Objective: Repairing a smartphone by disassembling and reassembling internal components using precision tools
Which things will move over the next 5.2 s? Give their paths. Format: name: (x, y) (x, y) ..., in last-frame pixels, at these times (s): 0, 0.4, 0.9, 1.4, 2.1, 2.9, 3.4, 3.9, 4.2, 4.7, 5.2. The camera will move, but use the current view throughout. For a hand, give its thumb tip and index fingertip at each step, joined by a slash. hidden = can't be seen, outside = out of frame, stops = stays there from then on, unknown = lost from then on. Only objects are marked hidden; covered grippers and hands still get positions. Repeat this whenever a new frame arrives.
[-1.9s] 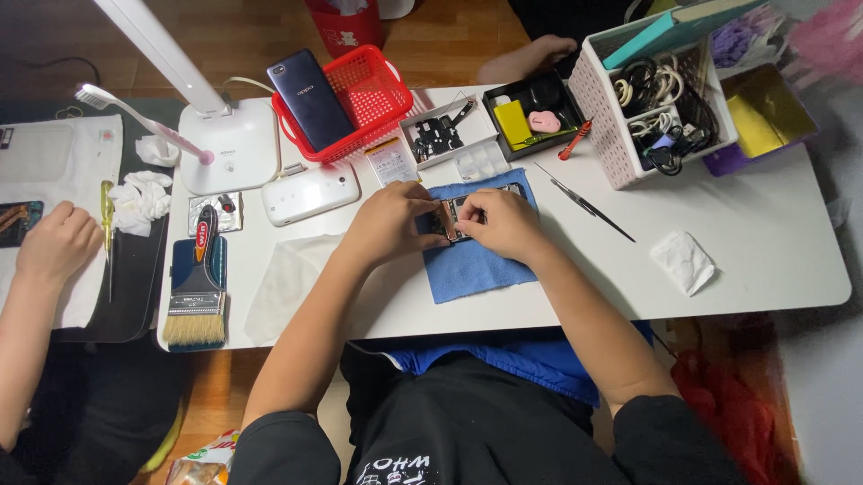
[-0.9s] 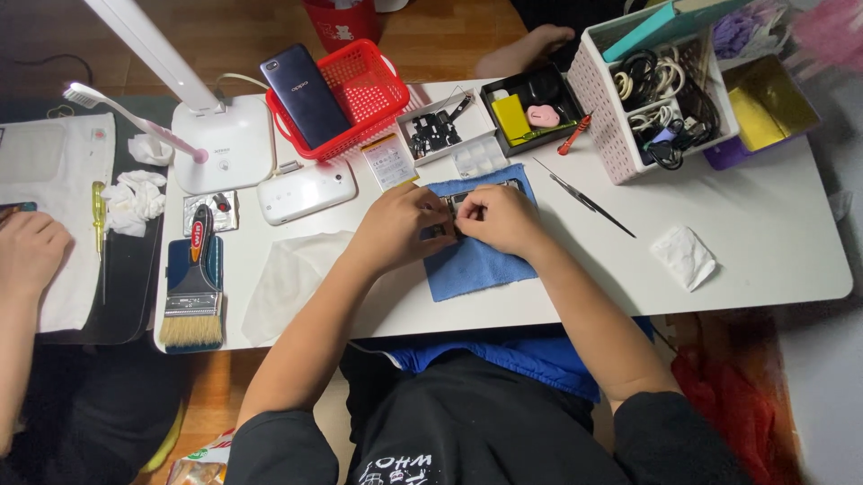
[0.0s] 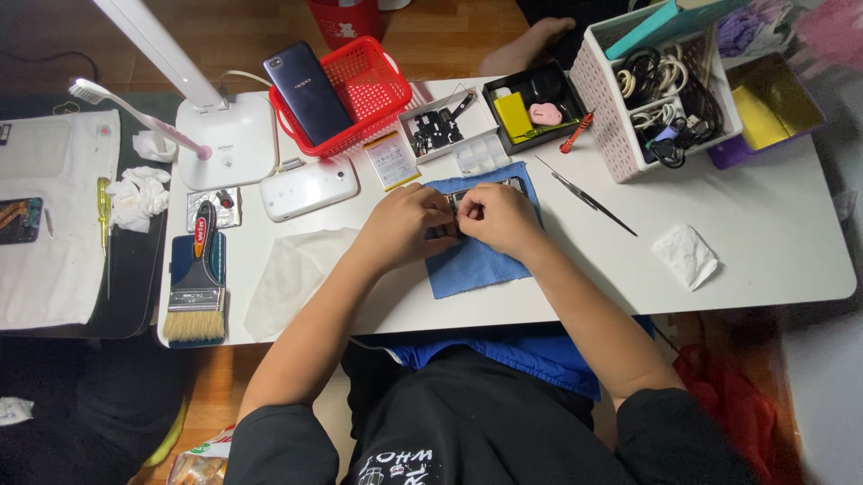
small blue circuit board: hidden hidden hidden hidden hidden hidden (420, 123) (468, 167) (471, 173) (492, 156) (524, 192)
left hand: (454, 244)/(455, 221) (455, 237)/(454, 218) (458, 234)/(449, 228) (455, 236)/(452, 225) (459, 233)/(451, 221) (425, 172)/(428, 160) (412, 138)/(414, 120) (468, 171)/(464, 162) (458, 161)/(456, 157) (413, 114)/(409, 102) (484, 189)/(492, 170)
right hand: (457, 220)/(465, 221) (465, 216)/(467, 216) (467, 213)/(466, 210) (476, 199)/(477, 197) (474, 195)/(477, 193) (483, 186)/(483, 184) (484, 185)/(484, 184) (475, 182)/(474, 183) (481, 177)/(480, 184) (501, 166)/(499, 173) (537, 190)/(536, 191)

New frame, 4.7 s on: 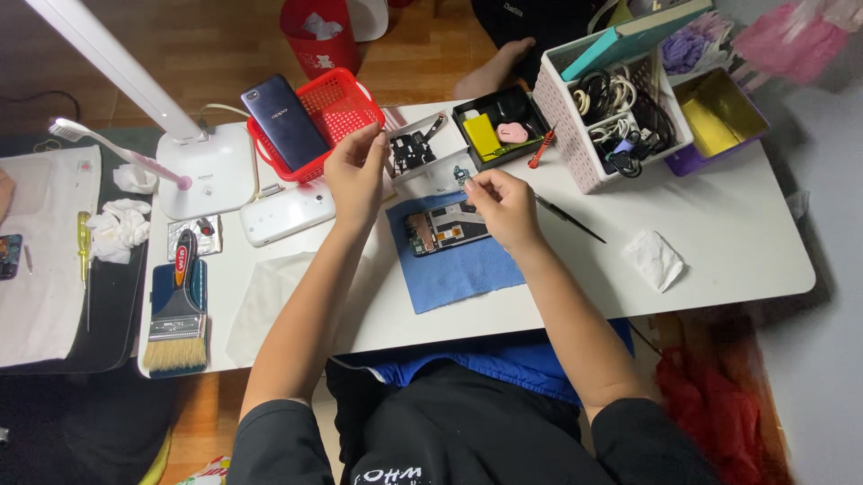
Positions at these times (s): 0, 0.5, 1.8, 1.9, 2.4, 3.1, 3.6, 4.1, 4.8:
small blue circuit board: (461, 175) (493, 207) (493, 215) stops
left hand: (384, 139)/(379, 128) (455, 206)/(461, 188) (469, 247)/(463, 203) (469, 248)/(463, 202) (469, 247)/(463, 203) (468, 247)/(463, 202) (468, 247)/(464, 202) (468, 247)/(463, 202) (421, 164)/(420, 153)
right hand: (470, 184)/(469, 191) (504, 205)/(504, 206) (494, 209)/(492, 210) (493, 209)/(491, 209) (495, 211)/(494, 209) (496, 217)/(497, 209) (496, 218)/(495, 209) (496, 214)/(496, 208) (501, 201)/(501, 201)

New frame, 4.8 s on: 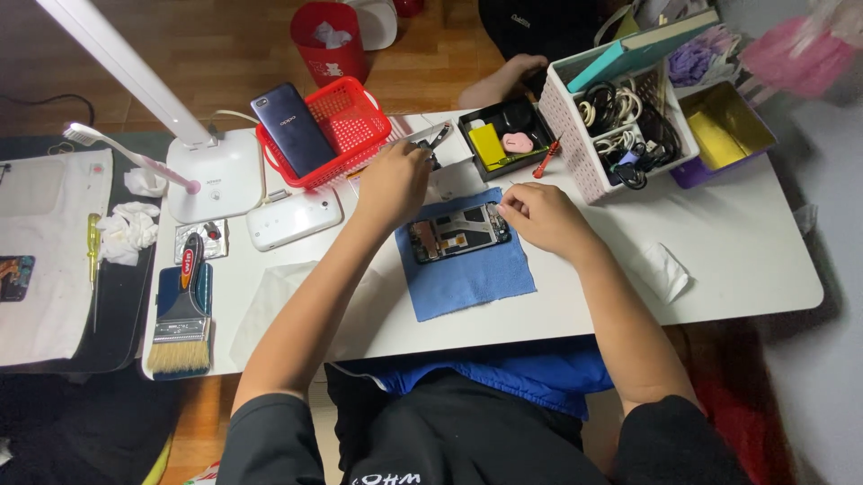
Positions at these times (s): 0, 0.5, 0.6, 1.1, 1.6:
black flex cable strip: (440, 136) hidden hidden hidden (490, 196)
left hand: (427, 171)/(426, 160) (439, 140)/(440, 142) (439, 142)/(438, 143) (443, 141)/(445, 143) (486, 208)/(486, 203)
right hand: (505, 209)/(506, 209) (508, 207)/(509, 209) (509, 207)/(509, 209) (508, 205)/(508, 206) (500, 193)/(493, 185)

